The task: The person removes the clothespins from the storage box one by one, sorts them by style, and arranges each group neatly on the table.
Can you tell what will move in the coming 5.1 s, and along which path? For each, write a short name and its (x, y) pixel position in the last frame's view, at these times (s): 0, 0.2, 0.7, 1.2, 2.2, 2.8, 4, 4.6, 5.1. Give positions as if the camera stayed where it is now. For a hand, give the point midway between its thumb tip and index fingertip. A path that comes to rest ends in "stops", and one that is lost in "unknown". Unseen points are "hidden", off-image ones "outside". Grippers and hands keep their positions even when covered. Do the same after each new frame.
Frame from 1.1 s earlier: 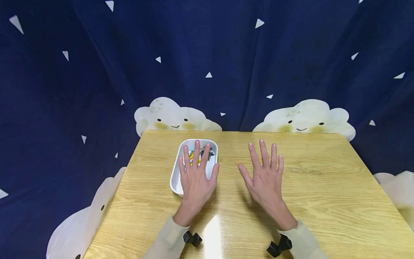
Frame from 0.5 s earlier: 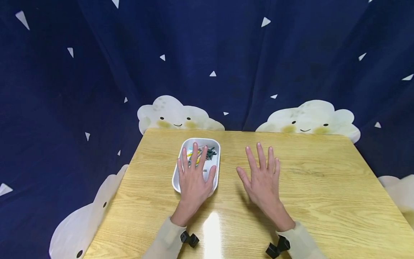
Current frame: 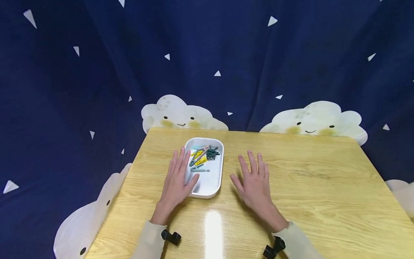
dark green clover-shaped clip: (213, 153) (213, 153) (213, 153) (213, 153) (206, 157) (206, 157) (207, 157) (209, 155) (216, 144)
right hand: (237, 166) (228, 167) (217, 154) (217, 152) (208, 158) (208, 160) (206, 161) (209, 156) (218, 147)

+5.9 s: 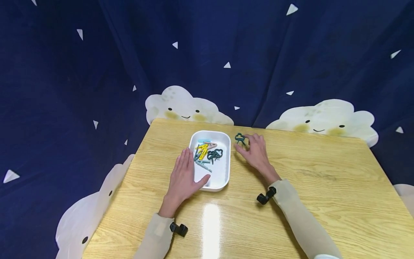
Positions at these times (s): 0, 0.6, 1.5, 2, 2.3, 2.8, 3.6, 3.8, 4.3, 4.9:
dark green clover-shaped clip: (240, 139) (248, 144) stops
right hand: (241, 140) (248, 145) (249, 145) (249, 145) (249, 145) (250, 144) (235, 141) (227, 143) (215, 151) (214, 157)

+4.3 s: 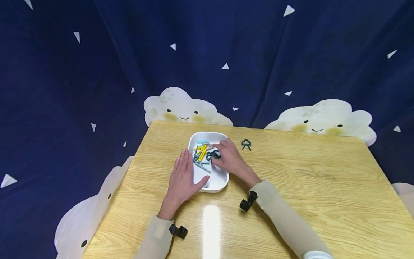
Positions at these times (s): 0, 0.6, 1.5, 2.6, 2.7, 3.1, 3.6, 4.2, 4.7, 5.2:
dark green clover-shaped clip: (213, 155) (210, 156) (210, 159) (211, 158) (211, 158) (211, 159) (211, 159) (211, 156) (217, 152) (230, 146)
right hand: (214, 152) (213, 158) (211, 159) (215, 159) (216, 159) (215, 162) (215, 162) (211, 155) (222, 150) (234, 146)

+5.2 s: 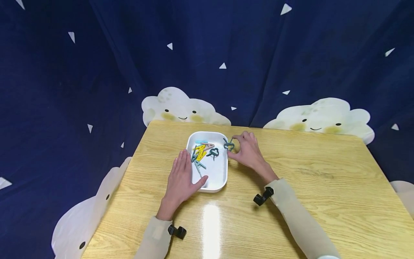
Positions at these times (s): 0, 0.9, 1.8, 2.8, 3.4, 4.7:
dark green clover-shaped clip: (228, 145) (248, 144) (257, 146) stops
right hand: (232, 145) (251, 143) (260, 146) (260, 145) (255, 145) (218, 155)

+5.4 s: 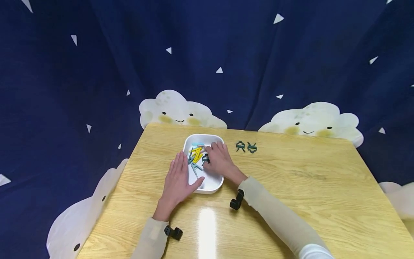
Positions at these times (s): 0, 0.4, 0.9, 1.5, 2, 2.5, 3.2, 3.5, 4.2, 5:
dark green clover-shaped clip: (206, 158) (206, 159) (207, 158) (206, 155) (207, 150) (215, 146) (235, 140) (244, 143) (253, 145) (262, 148)
right hand: (208, 159) (208, 162) (210, 165) (209, 160) (209, 155) (217, 149) (236, 143) (243, 144) (256, 147) (264, 150)

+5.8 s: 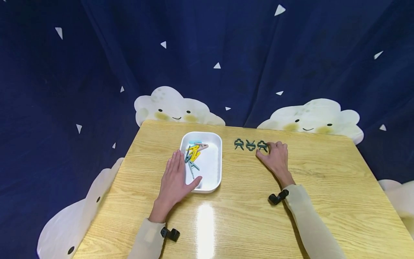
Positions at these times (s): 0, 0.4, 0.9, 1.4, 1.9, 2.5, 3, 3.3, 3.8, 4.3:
right hand: (264, 147) (264, 147) (257, 150) (238, 151) (223, 155) (203, 163) (201, 167) (202, 171) (189, 170) (193, 171)

